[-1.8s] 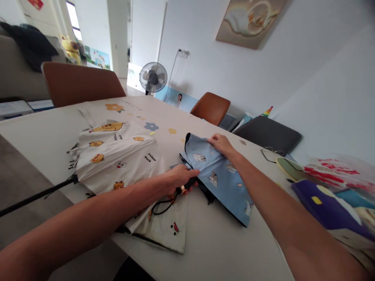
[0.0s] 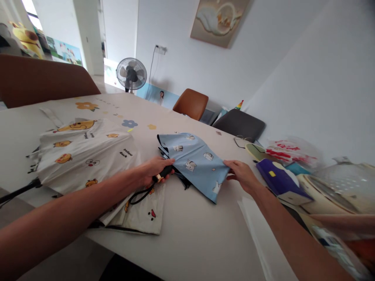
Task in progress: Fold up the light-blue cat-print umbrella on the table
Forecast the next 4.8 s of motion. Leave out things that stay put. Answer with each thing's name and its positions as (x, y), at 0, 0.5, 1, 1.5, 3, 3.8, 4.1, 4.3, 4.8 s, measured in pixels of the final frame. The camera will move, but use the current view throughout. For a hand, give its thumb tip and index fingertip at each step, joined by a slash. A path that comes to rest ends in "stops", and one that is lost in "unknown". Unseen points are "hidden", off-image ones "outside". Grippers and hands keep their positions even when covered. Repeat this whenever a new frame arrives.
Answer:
light-blue cat-print umbrella: (191, 159) (191, 161) (190, 160) (190, 155) (170, 147) (166, 145) (168, 143) (171, 140) (174, 146)
left hand: (176, 160)/(172, 166) (175, 161)/(172, 167) (175, 160)/(173, 167) (174, 160)/(173, 165) (173, 159)/(172, 164) (173, 161)/(169, 167) (172, 154)/(171, 159) (172, 153)/(172, 158) (174, 156)/(176, 164)
right hand: (224, 161)/(225, 164) (218, 185)/(221, 188) (213, 181)/(218, 185) (227, 152)/(227, 146) (164, 126)/(163, 127) (166, 124)/(165, 128) (188, 138)/(183, 138) (176, 154)/(168, 147) (181, 155)/(171, 148)

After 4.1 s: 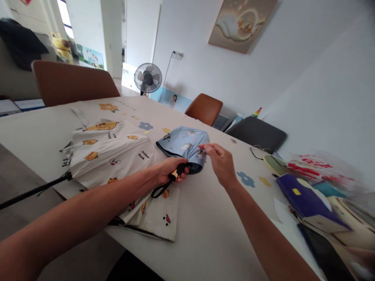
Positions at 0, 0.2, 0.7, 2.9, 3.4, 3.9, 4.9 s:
light-blue cat-print umbrella: (185, 149) (190, 147) (191, 152) (190, 154) (196, 155) (188, 156) (192, 154)
left hand: (188, 161)/(187, 166) (189, 159)/(188, 165) (191, 162)/(192, 172) (186, 162)/(185, 167) unknown
right hand: (207, 146)/(201, 146) (194, 162)/(186, 154) (198, 163)/(188, 154) (215, 158)/(217, 161) (222, 134)/(224, 135) (179, 131)/(177, 134) (199, 172)/(196, 167)

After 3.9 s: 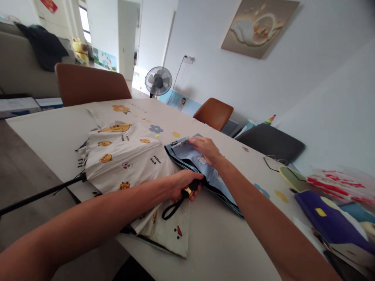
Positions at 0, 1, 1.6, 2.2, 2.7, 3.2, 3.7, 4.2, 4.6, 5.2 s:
right hand: (193, 138)/(189, 140) (213, 183)/(209, 177) (209, 181)/(204, 173) (210, 183)/(202, 175) (213, 180)/(205, 176) (211, 182)/(205, 172) (213, 152)/(209, 147) (207, 133)/(205, 138) (199, 139)/(200, 141) (198, 153)/(194, 155)

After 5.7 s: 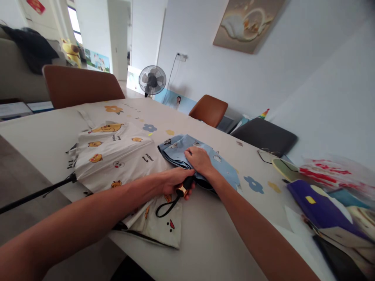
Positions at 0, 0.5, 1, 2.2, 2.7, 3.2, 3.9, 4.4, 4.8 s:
left hand: (194, 170)/(195, 181) (193, 170)/(195, 180) (192, 167)/(194, 175) (192, 169)/(196, 177) (194, 170)/(196, 177) (193, 176)/(192, 182) (198, 178)/(190, 184) (193, 177)/(189, 181) (196, 173)/(195, 180)
right hand: (187, 151)/(185, 154) (196, 157)/(192, 157) (218, 184)/(214, 180) (197, 179)/(188, 164) (196, 173)/(185, 164) (193, 173)/(185, 168) (193, 174)/(184, 166) (196, 176)/(185, 164) (193, 177)/(187, 168)

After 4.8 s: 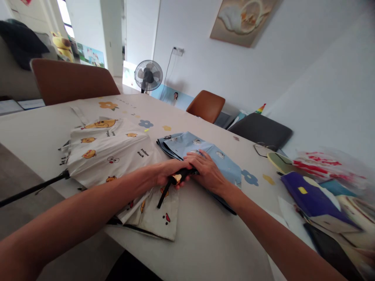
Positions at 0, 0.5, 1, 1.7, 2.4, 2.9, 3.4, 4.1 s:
light-blue cat-print umbrella: (196, 154) (197, 155) (201, 161) (202, 161) (211, 163) (223, 158) (220, 158) (209, 145)
left hand: (192, 167)/(191, 174) (191, 175)/(183, 182) (193, 173)/(191, 177) (190, 172)/(188, 176) (190, 174)/(189, 179) (191, 180)/(189, 179) (190, 176)/(187, 179) (191, 165)/(186, 172)
right hand: (189, 170)/(183, 162) (190, 169)/(181, 168) (191, 170)/(189, 174) (189, 173)/(181, 164) (187, 171)/(186, 171) (187, 170)/(186, 165) (188, 166)/(179, 159) unknown

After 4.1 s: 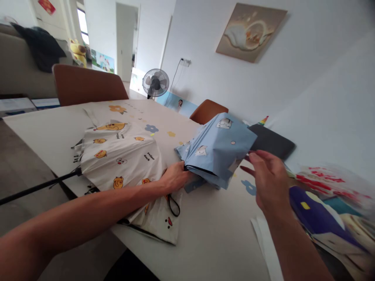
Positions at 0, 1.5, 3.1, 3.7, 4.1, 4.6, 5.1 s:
light-blue cat-print umbrella: (213, 153) (239, 191) (227, 155) (223, 157) (226, 152) (237, 161) (248, 187)
left hand: (194, 172)/(190, 178) (195, 192)/(200, 190) (198, 184)/(200, 184) (203, 192)/(203, 190) (210, 197)/(207, 192) (210, 205)/(213, 213) (204, 190)/(206, 188)

